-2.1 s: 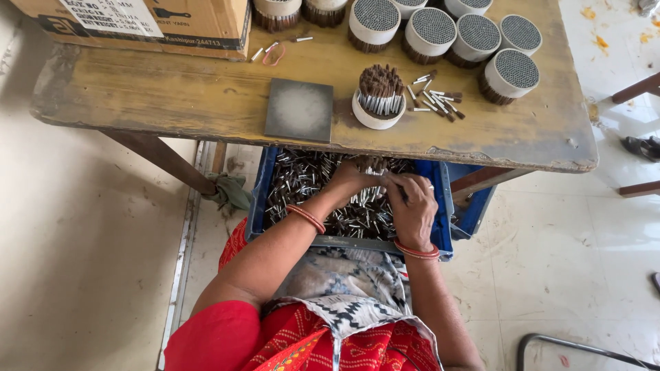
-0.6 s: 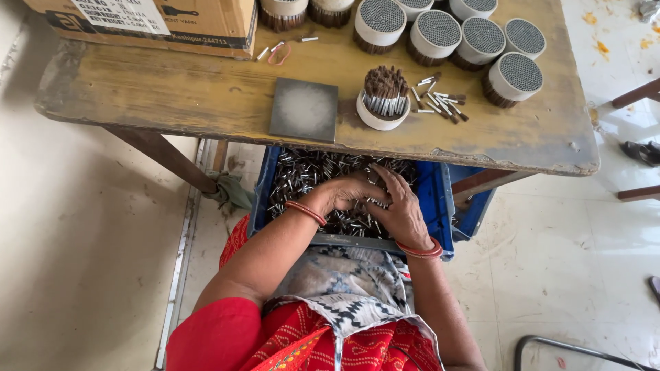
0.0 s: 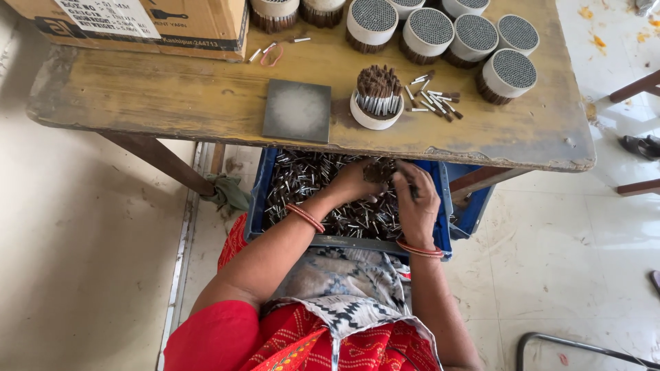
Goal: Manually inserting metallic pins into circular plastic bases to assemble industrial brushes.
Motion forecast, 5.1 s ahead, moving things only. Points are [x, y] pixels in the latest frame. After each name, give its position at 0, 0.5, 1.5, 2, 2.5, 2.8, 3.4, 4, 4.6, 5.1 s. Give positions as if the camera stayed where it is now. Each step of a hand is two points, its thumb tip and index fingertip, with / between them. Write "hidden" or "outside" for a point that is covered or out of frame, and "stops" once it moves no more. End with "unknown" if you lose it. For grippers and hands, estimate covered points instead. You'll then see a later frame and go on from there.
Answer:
bundle of brown bristle tufts with metal pins: [379, 171] [381, 171] [375, 174] [380, 176] [388, 184] [385, 183] [392, 182] [377, 182] [372, 178] [376, 175]
left hand: [385, 189]/[385, 171] [390, 185]/[394, 171] [382, 173]/[386, 162] [387, 188]/[386, 169] [392, 197]/[395, 156] [389, 196]/[393, 154] [395, 201]/[399, 170] [388, 194]/[394, 183] [376, 162]/[383, 162] [388, 176]/[393, 169]
right hand: [386, 180]/[398, 160] [414, 172]/[410, 168] [378, 185]/[380, 175] [373, 191]/[378, 173] [391, 177]/[391, 173] [382, 185]/[385, 170] [407, 173]/[406, 170] [364, 198]/[376, 161] [364, 198]/[360, 188] [398, 175]/[399, 168]

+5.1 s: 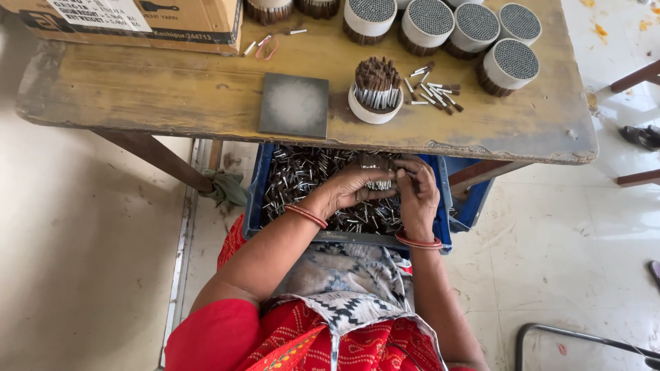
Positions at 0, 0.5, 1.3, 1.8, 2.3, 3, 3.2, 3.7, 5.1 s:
left hand: [389, 174]/[394, 167] [384, 163]/[385, 157] [386, 195]/[392, 183] [385, 187]/[384, 169] [382, 185]/[384, 171] [384, 185]/[384, 173] [380, 180]/[381, 171] [385, 182]/[391, 170] [396, 186]/[398, 166]
right hand: [399, 173]/[400, 165] [399, 179]/[396, 171] [362, 204]/[370, 159] [382, 182]/[383, 172] [381, 183]/[380, 174] [378, 181]/[384, 165] [373, 189]/[376, 180] [363, 197]/[382, 160] [420, 170]/[419, 168]

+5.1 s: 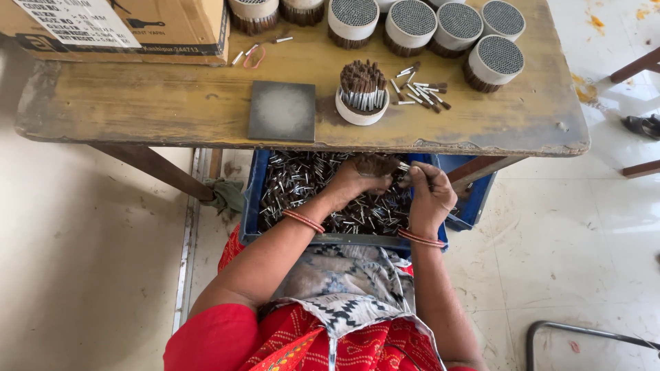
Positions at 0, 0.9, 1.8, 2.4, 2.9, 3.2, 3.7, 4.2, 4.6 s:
bundle of brown bristle tufts with metal pins: [376, 167] [373, 175] [371, 168] [370, 180] [367, 178] [379, 178] [377, 182] [360, 81] [355, 82]
left hand: [390, 185]/[392, 166] [386, 190]/[392, 181] [381, 179]/[384, 168] [383, 194]/[388, 183] [378, 192]/[376, 173] [377, 195]/[376, 155] [383, 209]/[382, 150] [362, 118]/[333, 12] [363, 111]/[330, 13]
right hand: [413, 168]/[412, 166] [366, 199]/[377, 156] [394, 179]/[396, 174] [356, 202]/[370, 159] [355, 209]/[365, 162] [362, 194]/[387, 158] [388, 169]/[390, 182] [355, 67]/[365, 66] [349, 91]/[355, 84]

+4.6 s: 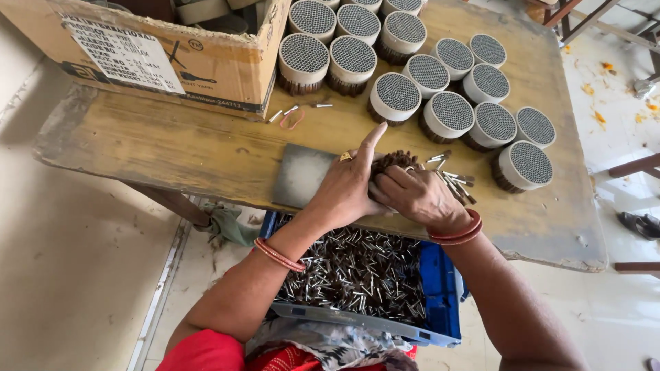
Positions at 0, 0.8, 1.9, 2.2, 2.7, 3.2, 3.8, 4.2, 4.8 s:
handful of bristle tufts with metal pins: hidden hidden hidden [378, 248] [380, 254] [390, 269] [393, 255] [392, 263] [386, 261]
left hand: [393, 214]/[377, 122] [402, 233]/[389, 186] [383, 265]/[378, 210] [374, 263]/[369, 246] [387, 267]/[386, 260] [386, 286]/[393, 263] [386, 277]/[393, 263] [389, 252]/[393, 258] [394, 278]/[395, 257]
right hand: [381, 190]/[387, 184] [359, 339]/[364, 316] [361, 335]/[360, 329] [360, 339]/[357, 318] [401, 260]/[403, 250] [389, 282]/[394, 262] [402, 270]/[413, 255] [408, 270]/[409, 262] [400, 271]/[397, 263]

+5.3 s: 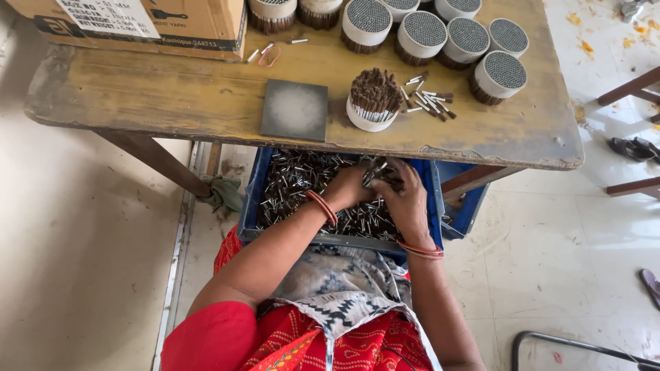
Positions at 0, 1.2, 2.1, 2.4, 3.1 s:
handful of bristle tufts with metal pins: [377, 173] [370, 175] [363, 176] [365, 175] [369, 177]
left hand: [376, 196]/[375, 172] [381, 171]/[385, 173] [378, 176]/[377, 173] stops
right hand: [377, 179]/[386, 162] [393, 177]/[389, 169] [386, 176]/[386, 169] [371, 180]/[373, 168] [363, 190]/[375, 163]

